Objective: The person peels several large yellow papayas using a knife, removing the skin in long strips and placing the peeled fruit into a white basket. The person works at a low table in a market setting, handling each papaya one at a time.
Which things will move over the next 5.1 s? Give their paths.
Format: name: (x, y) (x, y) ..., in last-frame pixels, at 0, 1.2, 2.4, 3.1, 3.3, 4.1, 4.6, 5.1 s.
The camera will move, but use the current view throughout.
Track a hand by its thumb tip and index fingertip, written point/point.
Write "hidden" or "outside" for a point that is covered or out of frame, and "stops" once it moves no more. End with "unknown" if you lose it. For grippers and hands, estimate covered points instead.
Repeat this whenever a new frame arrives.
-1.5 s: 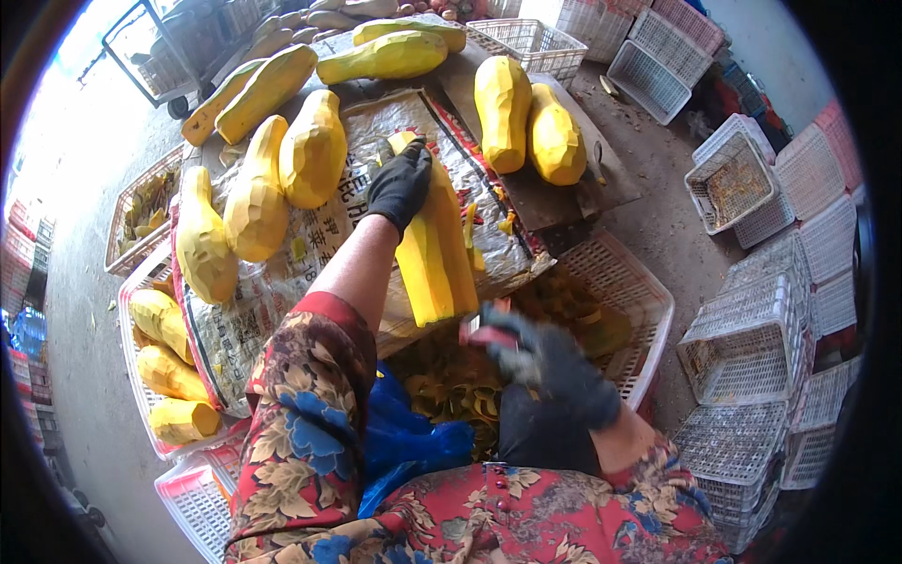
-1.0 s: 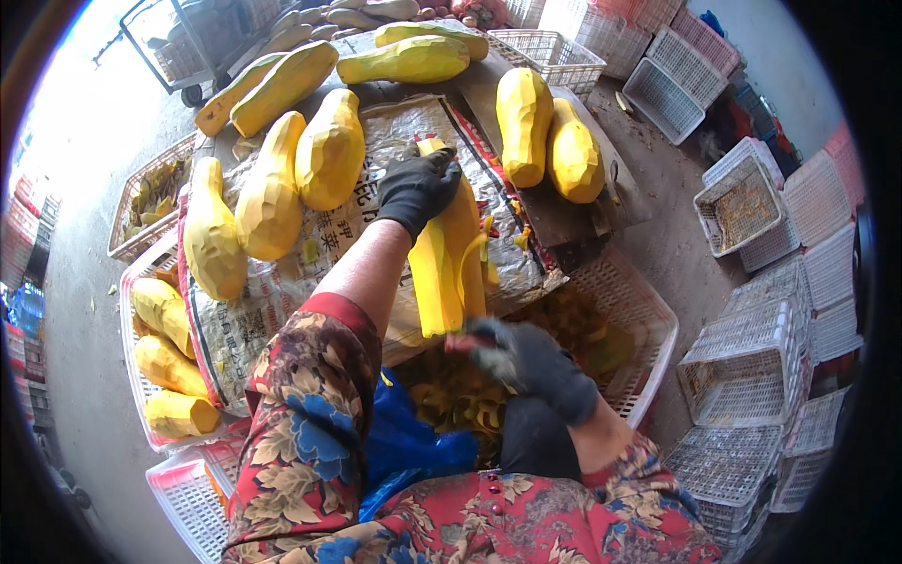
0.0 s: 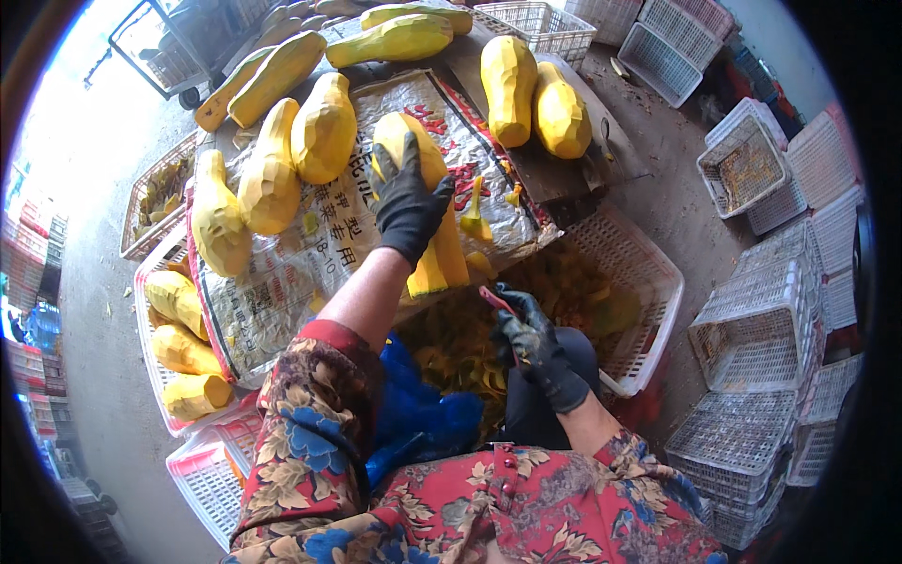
large peeled yellow papaya: (419, 204) (409, 199) (423, 190) (422, 191) (426, 193) (443, 182) stops
red-handled peeler: (496, 302) (470, 267) (494, 255) (470, 278) (489, 284) (477, 285) (500, 249) (513, 237)
left hand: (448, 179)/(405, 134) (421, 181)/(349, 176) (438, 180)/(366, 172) (434, 178)/(369, 170) (440, 174)/(378, 162) (472, 193)/(478, 167) (473, 190)/(477, 165) (484, 183)/(483, 164)
right hand: (502, 315)/(498, 290) (479, 274)/(470, 270) (504, 261)/(495, 260) (463, 295)/(470, 279) (492, 302)/(487, 292) (497, 280)/(488, 271) (514, 254)/(499, 252) (515, 237)/(501, 245)

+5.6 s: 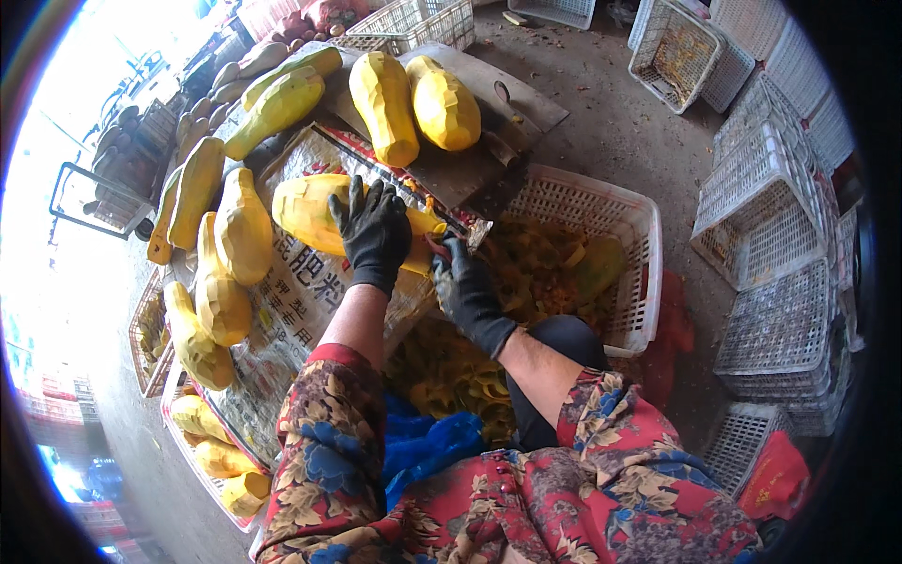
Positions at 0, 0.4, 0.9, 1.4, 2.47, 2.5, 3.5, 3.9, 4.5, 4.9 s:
large peeled yellow papaya: (354, 220) (358, 214) (357, 211) (362, 209) (356, 228) (355, 230) (355, 252) (356, 252) (357, 241) (357, 234)
red-handled peeler: (437, 247) (444, 235) (454, 222) (451, 253) (358, 181) (358, 184) (458, 256) (428, 330) (435, 326) (457, 246)
left hand: (396, 207)/(392, 191) (406, 193)/(401, 185) (412, 190)/(406, 186) (414, 184)/(409, 187) (304, 236)/(320, 219) (303, 237)/(319, 220) (391, 228)/(382, 218) (392, 225)/(380, 215) (396, 213)/(392, 209) (403, 202)/(391, 198)
right hand: (438, 257)/(436, 249) (445, 248)/(450, 233) (454, 241)/(450, 228) (458, 259)/(450, 247) (360, 190)/(350, 184) (361, 193)/(350, 188) (456, 267)/(457, 256) (443, 336)/(439, 335) (451, 304)/(439, 314) (457, 254)/(453, 248)

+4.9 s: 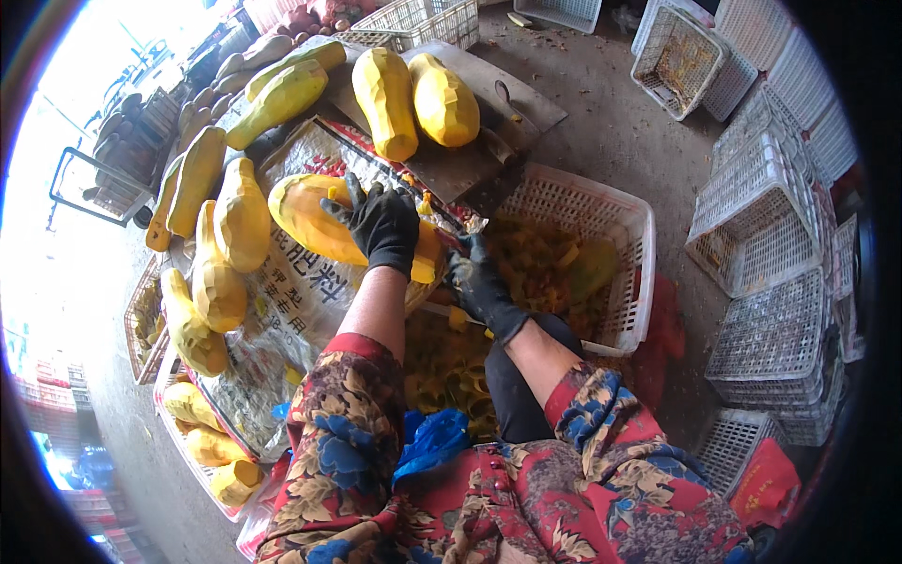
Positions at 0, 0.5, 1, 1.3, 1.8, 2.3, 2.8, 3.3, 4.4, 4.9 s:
large peeled yellow papaya: (354, 226) (359, 224) (360, 218) (363, 213) (369, 202) (380, 194) (380, 193) (378, 193) (333, 279) (340, 262)
red-handled peeler: (452, 241) (457, 242) (440, 254) (444, 286) (447, 289) (458, 256) (439, 301) (470, 260) (403, 323) (401, 155)
left hand: (400, 195)/(389, 191) (405, 190)/(394, 193) (407, 187)/(398, 187) (414, 171)/(405, 177) (427, 153)/(435, 153) (420, 186)/(426, 179) (421, 184)/(428, 177) (422, 183)/(426, 175) (364, 299)/(301, 286) (333, 312)/(307, 262)
right hand: (452, 249)/(448, 242) (465, 243)/(455, 236) (445, 275)/(451, 255) (448, 301)/(447, 289) (451, 307)/(449, 294) (454, 269)/(451, 248) (436, 301)/(444, 283) (471, 252)/(467, 252) (409, 335)/(395, 314) (405, 164)/(401, 143)

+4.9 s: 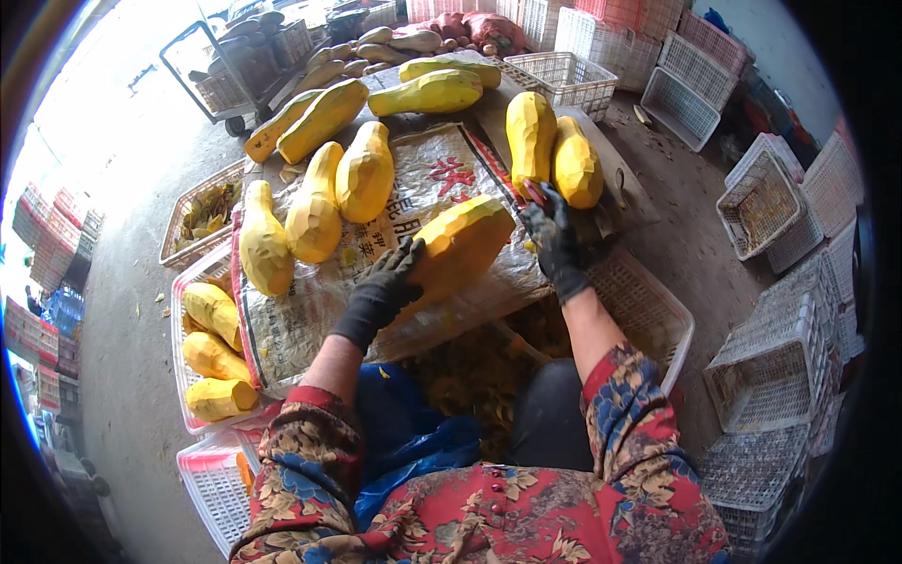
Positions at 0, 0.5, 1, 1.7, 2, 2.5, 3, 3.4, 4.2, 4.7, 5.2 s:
large peeled yellow papaya: (448, 254) (444, 257) (449, 259) (453, 257) (455, 257) (445, 255) (444, 258) (440, 267) (446, 265) stops
red-handled peeler: (534, 193) (497, 210) (511, 277) (498, 255) (493, 248) (490, 258) (489, 264) (511, 269) (477, 303) (507, 373) (465, 267)
left hand: (419, 292)/(420, 240) (401, 279)/(386, 241) (412, 233)/(402, 218) (463, 210)/(464, 212) (462, 212)/(463, 214) (450, 215)/(419, 196) (452, 218)/(409, 199) (442, 224)/(451, 214) (452, 215)/(459, 211) (449, 221)/(458, 215) (452, 224)/(460, 215)
right hand: (536, 202)/(538, 185) (507, 223)/(495, 199) (510, 287)/(502, 268) (502, 265)/(498, 247) (495, 262)/(492, 245) (493, 261)/(482, 251) (484, 273)/(474, 266) (519, 278)/(511, 266) (482, 318)/(485, 294) (524, 365)/(507, 354) (469, 277)/(471, 267)

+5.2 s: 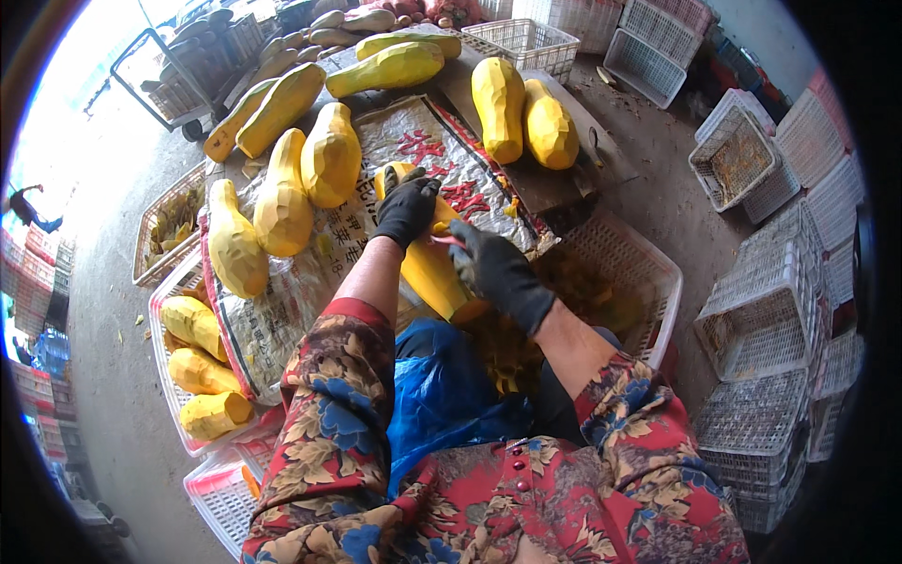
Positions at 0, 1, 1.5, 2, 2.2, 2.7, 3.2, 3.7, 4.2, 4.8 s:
red-handled peeler: (448, 240) (489, 341) (467, 268) (482, 292) (471, 297) (476, 245) (500, 339) (497, 358) (429, 239) (444, 288)
left hand: (426, 198)/(434, 187) (424, 188)/(430, 185) (417, 191)/(427, 185) (419, 191)/(428, 184) (418, 193)/(428, 184) (418, 187)/(423, 185) (408, 188)/(414, 183) stops
right hand: (454, 250)/(454, 239) (500, 357)/(499, 330) (477, 282)/(473, 248) (491, 311)/(492, 268) (476, 319)/(477, 279) (490, 260)/(479, 234) (512, 346)/(507, 327) (503, 375)/(500, 342) (436, 253)/(437, 226) (454, 313)/(454, 267)

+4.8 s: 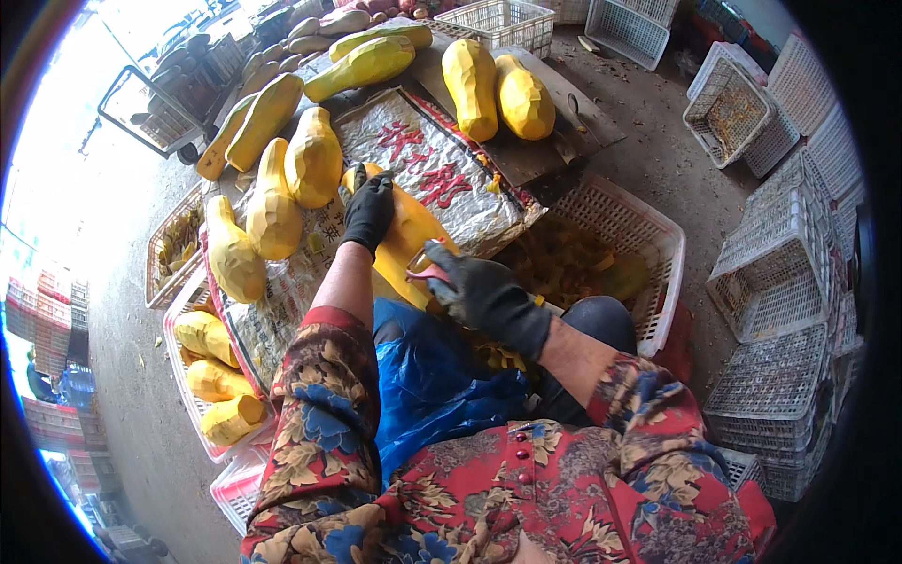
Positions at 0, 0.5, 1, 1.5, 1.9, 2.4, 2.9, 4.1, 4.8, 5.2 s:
red-handled peeler: (427, 271) (472, 273) (453, 278) (444, 283) (474, 281) (491, 306) (493, 301) (445, 230) (473, 329) (463, 306)
left hand: (387, 180)/(390, 175) (375, 185)/(384, 177) (376, 186)/(385, 176) (370, 186)/(380, 178) (372, 186)/(380, 176) (360, 197)/(367, 178) (362, 193)/(370, 180) (398, 191)/(384, 174) (388, 200)/(372, 179) (387, 197)/(370, 180)
right hand: (440, 294)/(434, 249) (485, 291)/(480, 262) (466, 285)/(454, 265) (457, 304)/(451, 270) (493, 284)/(476, 267) (499, 296)/(478, 290) (511, 304)/(498, 299) (457, 247)/(449, 219) (474, 331)/(470, 309) (467, 323)/(462, 304)

